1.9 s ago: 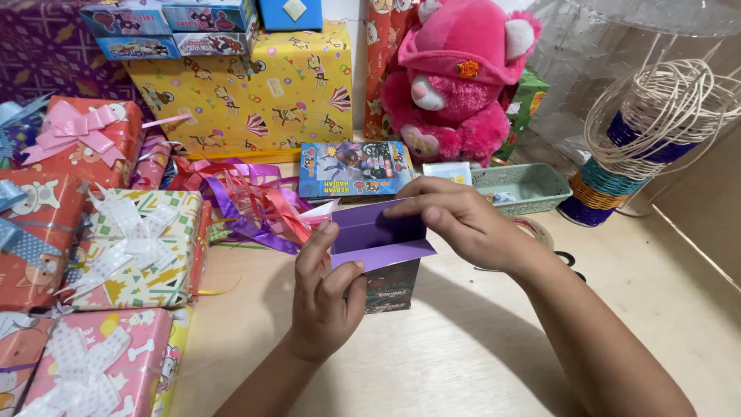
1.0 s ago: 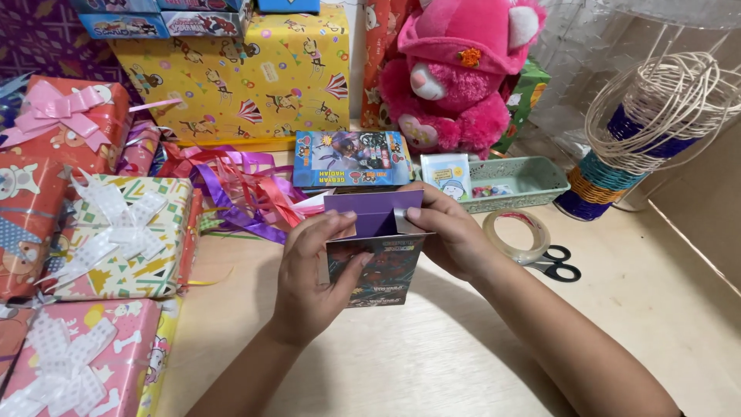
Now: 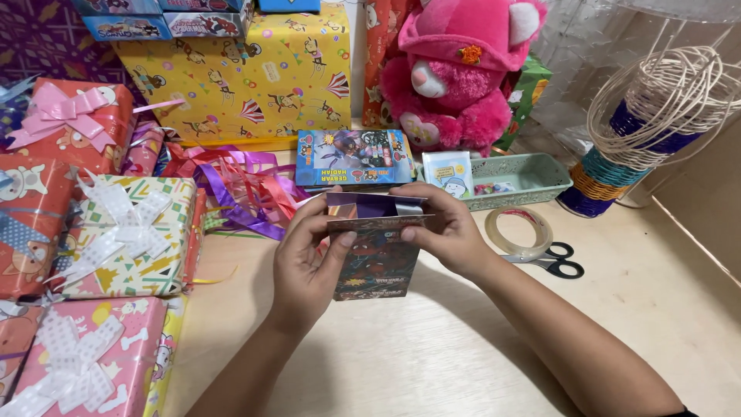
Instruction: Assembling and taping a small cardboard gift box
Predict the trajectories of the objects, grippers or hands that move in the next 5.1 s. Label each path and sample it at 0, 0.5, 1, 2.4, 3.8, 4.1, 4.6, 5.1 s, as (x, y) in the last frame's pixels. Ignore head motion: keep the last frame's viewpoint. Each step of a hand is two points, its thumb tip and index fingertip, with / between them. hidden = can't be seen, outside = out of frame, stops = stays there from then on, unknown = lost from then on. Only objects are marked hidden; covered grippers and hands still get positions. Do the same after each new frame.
Spider-Man cardboard box: (374, 247) (372, 246) (375, 250) (375, 292) (292, 219) (289, 215) (283, 211) (314, 215)
roll of clear tape: (518, 233) (518, 233) (518, 233) (518, 233) (518, 233) (518, 233) (502, 232) (496, 228)
left hand: (352, 236)/(347, 226) (345, 236)/(340, 217) (349, 235)/(342, 228) (356, 250)/(359, 246) (300, 216)/(235, 195) (303, 220)/(243, 200) (296, 230)/(230, 198) (342, 254)/(295, 236)
right hand: (399, 231)/(399, 189) (407, 227)/(401, 211) (408, 216)/(414, 194) (388, 256)/(381, 235) (329, 249)/(331, 207) (370, 243)/(365, 220) (489, 250)/(504, 234) (498, 251)/(501, 241)

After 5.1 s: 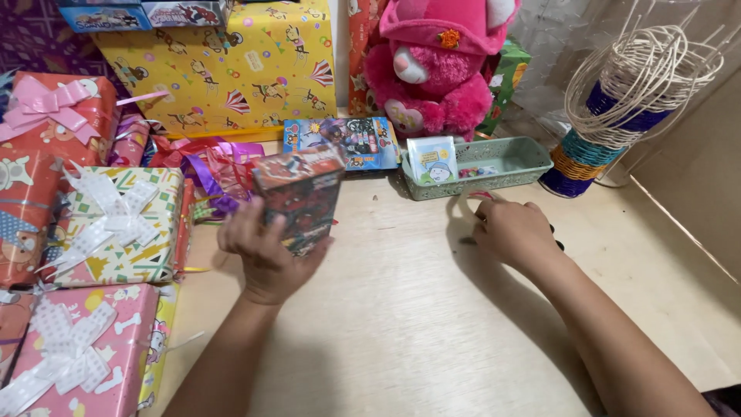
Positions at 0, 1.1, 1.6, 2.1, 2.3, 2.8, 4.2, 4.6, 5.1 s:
Spider-Man cardboard box: (299, 199) (265, 183) stops
roll of clear tape: (475, 206) (369, 243) (378, 260) (377, 269) (377, 269) (374, 273) (364, 277) (353, 264) (351, 257)
black-handled scissors: (556, 241) (556, 241) (556, 241) (556, 241) (556, 241) (556, 241) (556, 241) (484, 237) (477, 232)
left hand: (328, 237)/(281, 219) (281, 207)/(211, 177) (401, 311)/(384, 232) (395, 296)/(379, 244) (398, 300)/(388, 253) (393, 287)/(380, 245) (385, 277)/(372, 238) (372, 268)/(360, 231) (372, 263)/(359, 229)
right hand: (481, 231)/(484, 222) (382, 276)/(377, 265) (389, 284)/(382, 267) (393, 279)/(390, 274) (395, 269)/(391, 270) (399, 256)/(397, 259) (525, 236)/(490, 234) (549, 243)/(494, 233) (525, 242)/(493, 227)

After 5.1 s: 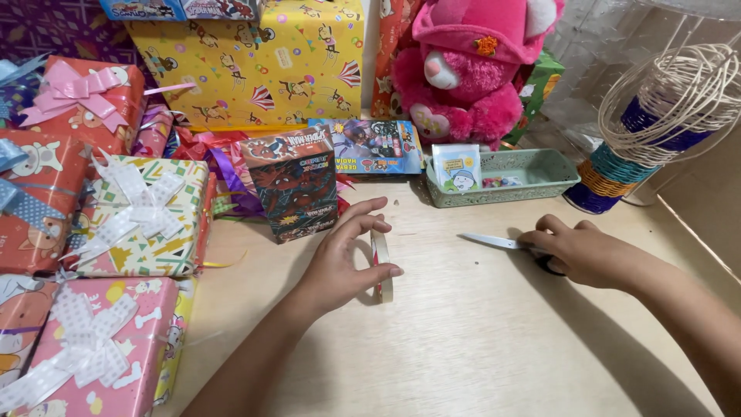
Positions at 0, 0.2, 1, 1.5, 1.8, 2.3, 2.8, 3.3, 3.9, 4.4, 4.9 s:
Spider-Man cardboard box: (293, 183) (293, 183) (293, 183) (293, 183) (293, 183) (293, 183) (293, 183) (294, 183) (385, 235) (395, 247) (397, 248)
roll of clear tape: (381, 264) (379, 262) (382, 270) (381, 267) (385, 267) (387, 271) (400, 258) (500, 232) (534, 227) stops
black-handled scissors: (521, 247) (493, 255) (454, 244) (474, 236) (515, 226) (523, 237) (556, 239) stops
left hand: (399, 270)/(388, 234) (394, 270)/(383, 232) (403, 284)/(397, 242) (403, 282)/(382, 203) (407, 282)/(381, 207) (406, 285)/(380, 207) (419, 286)/(369, 199) (308, 192)/(224, 162) (381, 241)/(320, 194) (366, 233)/(306, 188) (384, 243)/(358, 194)
right hand: (552, 257)/(518, 239) (527, 279)/(485, 256) (484, 262)/(444, 243) (499, 253)/(469, 233) (539, 243)/(533, 236) (546, 256)/(531, 245) (413, 309)/(399, 283) (517, 260)/(504, 251) (405, 222)/(422, 159) (429, 198)/(424, 202) (427, 203)/(415, 207)

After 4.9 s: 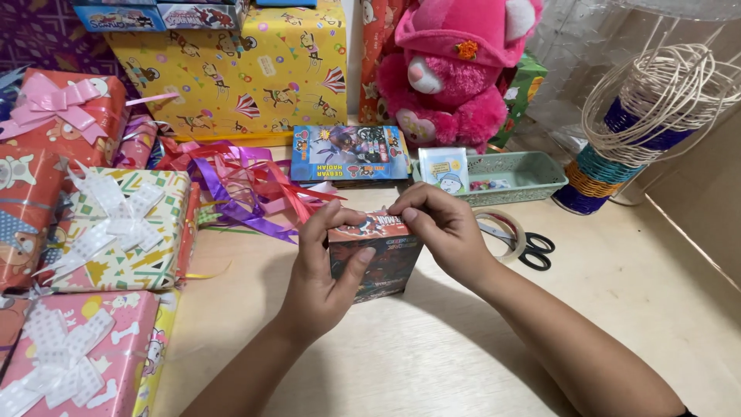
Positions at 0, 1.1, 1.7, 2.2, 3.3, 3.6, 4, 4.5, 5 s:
Spider-Man cardboard box: (376, 255) (394, 277) (393, 269) (393, 271) (387, 263) (397, 255) (362, 230) (364, 219) (366, 224)
left hand: (362, 251)/(334, 201) (375, 276)/(397, 250) (392, 283)/(367, 238) (395, 286)/(375, 245) (387, 278)/(370, 237) (387, 285)/(360, 268) (412, 343)/(406, 315) (365, 257)/(335, 211) (358, 260)/(345, 220)
right hand: (406, 209)/(394, 213) (408, 260)/(404, 258) (410, 236)/(412, 245) (402, 235)/(403, 237) (402, 228)/(385, 238) (438, 192)/(399, 202) (406, 245)/(383, 195) (376, 264)/(372, 219) (378, 266)/(371, 235)

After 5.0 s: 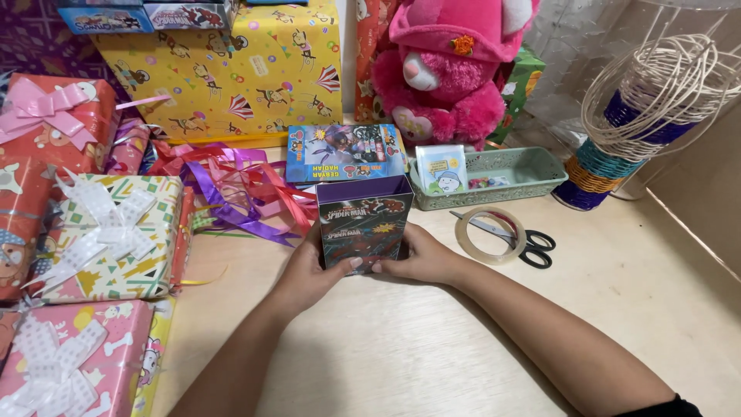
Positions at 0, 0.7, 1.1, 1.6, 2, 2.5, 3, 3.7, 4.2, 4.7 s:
Spider-Man cardboard box: (364, 226) (362, 227) (364, 229) (367, 228) (366, 229) (363, 229) (363, 228) (365, 229) (367, 228) (375, 236)
small clear zip bag of beads: (486, 182) (486, 182) (486, 182) (486, 182) (493, 169) (442, 208) (429, 240) (413, 242) (422, 167) (389, 201)
left hand: (356, 263)/(342, 222) (360, 272)/(348, 238) (360, 276)/(349, 240) (359, 277)/(349, 239) (360, 278)/(349, 239) (359, 276)/(346, 238) (358, 276)/(346, 237) (359, 277)/(347, 236) (360, 276)/(348, 236) (371, 281)/(360, 243)
right hand: (377, 268)/(368, 236) (375, 259)/(369, 240) (422, 193)/(417, 191) (508, 184)/(500, 183) (510, 157)/(508, 152) (447, 181)/(440, 171) (439, 221)/(425, 215) (417, 221)/(412, 223) (443, 163)/(440, 160) (414, 192)/(418, 187)

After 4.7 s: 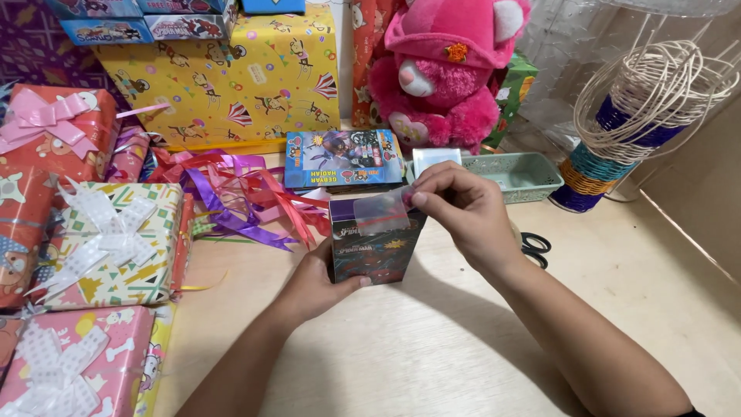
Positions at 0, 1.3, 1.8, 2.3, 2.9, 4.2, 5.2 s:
Spider-Man cardboard box: (373, 241) (378, 241) (379, 243) (376, 242) (375, 243) (376, 251) (303, 235)
left hand: (370, 286)/(359, 248) (357, 244)/(333, 198) (341, 254)/(350, 248) (347, 258)/(351, 249) (344, 243)/(323, 213) (342, 224)/(315, 214) (268, 212)/(267, 207)
right hand: (411, 198)/(414, 193) (404, 237)/(429, 189) (404, 247)/(425, 205) (407, 239)/(407, 218) (419, 231)/(401, 205) (409, 212)/(420, 201) (431, 239)/(426, 225)

